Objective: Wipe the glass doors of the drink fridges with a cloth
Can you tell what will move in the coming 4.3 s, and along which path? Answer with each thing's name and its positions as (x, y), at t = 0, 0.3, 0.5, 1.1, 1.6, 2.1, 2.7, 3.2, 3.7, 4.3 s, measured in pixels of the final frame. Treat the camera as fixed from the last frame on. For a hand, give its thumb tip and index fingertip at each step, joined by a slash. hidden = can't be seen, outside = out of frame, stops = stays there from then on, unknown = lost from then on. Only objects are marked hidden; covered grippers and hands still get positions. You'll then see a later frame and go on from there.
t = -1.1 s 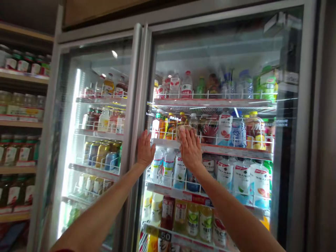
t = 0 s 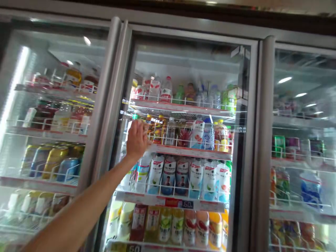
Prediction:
small whitish cloth: (145, 129) (167, 123) (179, 119) (222, 130) (177, 120) (145, 126) (184, 148) (151, 146) (136, 151) (158, 176)

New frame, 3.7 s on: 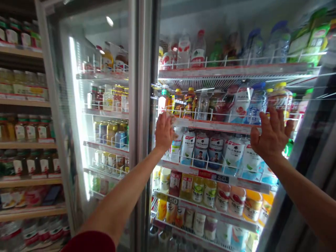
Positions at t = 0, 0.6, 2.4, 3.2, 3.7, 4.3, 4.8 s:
small whitish cloth: (171, 123) (194, 148) hidden (279, 114) (269, 86) (257, 51) (227, 72)
left hand: (181, 133)/(183, 123) (186, 153)/(193, 144) (214, 132)/(223, 122) (265, 113)/(281, 103) (326, 96)/outside (259, 71)/(267, 54) (205, 87)/(209, 74)
right hand: (253, 128)/(260, 113) (247, 139)/(256, 124) (249, 138)/(257, 126) (277, 133)/(301, 115) outside (304, 86)/(322, 61) (256, 91)/(265, 73)

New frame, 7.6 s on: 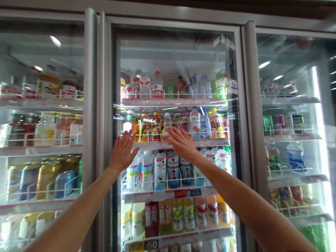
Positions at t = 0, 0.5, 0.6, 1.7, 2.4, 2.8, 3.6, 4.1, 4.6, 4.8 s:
small whitish cloth: (167, 134) (179, 132) (182, 113) (124, 194) (185, 167) (218, 182) (202, 188) (169, 182) (129, 159) (113, 215)
left hand: (138, 148)/(135, 134) (140, 156)/(135, 143) (139, 160)/(135, 147) (105, 215)/(102, 195) (159, 197)/(159, 180) (193, 191)/(193, 176) (184, 198)/(182, 182) (138, 193)/(135, 178) (104, 211)/(104, 193) (98, 218)/(99, 199)
right hand: (180, 138)/(172, 127) (181, 142)/(173, 131) (180, 131)/(177, 117) (137, 186)/(120, 187) (193, 176)/(186, 168) (225, 182)/(216, 177) (210, 186)/(201, 182) (179, 183)/(167, 178) (135, 181)/(121, 173) (125, 214)/(105, 216)

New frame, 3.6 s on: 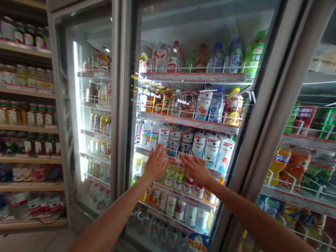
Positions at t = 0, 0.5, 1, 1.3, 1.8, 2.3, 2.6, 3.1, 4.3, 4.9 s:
small whitish cloth: (182, 159) (157, 145) (135, 121) (123, 151) (140, 125) (188, 119) (208, 132) (207, 139) (174, 109) (196, 75)
left hand: (165, 160)/(166, 149) (136, 144)/(136, 134) (118, 147)/(118, 137) (115, 149)/(116, 139) (122, 148)/(121, 138) (153, 148)/(153, 137) (161, 149)/(161, 138) (160, 146)/(160, 135) (143, 115)/(142, 105) (135, 104)/(134, 95)
right hand: (191, 162)/(182, 154) (165, 149)/(155, 141) (137, 137)/(127, 128) (129, 154)/(118, 150) (145, 135)/(136, 127) (183, 139)/(180, 128) (203, 148)/(199, 138) (205, 150)/(203, 138) (182, 117)/(175, 106) (186, 91)/(190, 77)

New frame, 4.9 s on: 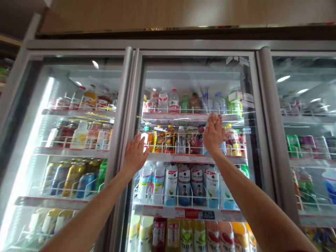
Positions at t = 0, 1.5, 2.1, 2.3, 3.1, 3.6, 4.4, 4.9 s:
small whitish cloth: (214, 119) (173, 109) (208, 114) (248, 107) (226, 107) (181, 124) (141, 141) (173, 147)
left hand: (148, 148)/(145, 137) (139, 144)/(137, 131) (166, 140)/(164, 128) (171, 140)/(170, 128) (165, 133)/(161, 123) (149, 138)/(148, 126) (137, 143)/(134, 129) (150, 148)/(150, 135)
right hand: (204, 131)/(206, 120) (166, 124)/(163, 111) (214, 125)/(212, 112) (235, 116)/(243, 105) (217, 119)/(216, 107) (181, 136)/(179, 123) (146, 152)/(138, 141) (182, 157)/(175, 145)

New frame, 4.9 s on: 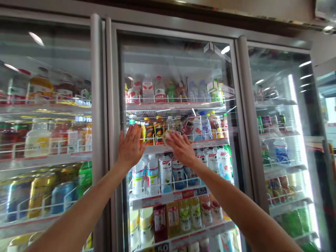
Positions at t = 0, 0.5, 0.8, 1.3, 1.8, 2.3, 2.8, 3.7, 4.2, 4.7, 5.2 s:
small whitish cloth: (169, 138) (230, 124) (195, 141) (195, 133) (152, 135) (135, 191) (171, 179) (232, 141) (202, 164) (167, 174) (137, 159)
left hand: (145, 142)/(143, 128) (167, 139)/(165, 125) (173, 143)/(170, 129) (150, 158)/(147, 144) (124, 169)/(119, 153) (124, 183)/(121, 167) unknown
right hand: (178, 146)/(170, 136) (221, 134)/(223, 121) (204, 149)/(198, 140) (190, 146)/(187, 134) (155, 154)/(148, 141) (147, 193)/(132, 191) (181, 183)/(169, 178) (230, 159)/(229, 148) (209, 168)/(202, 162) (176, 182)/(164, 177) (146, 178)/(135, 169)

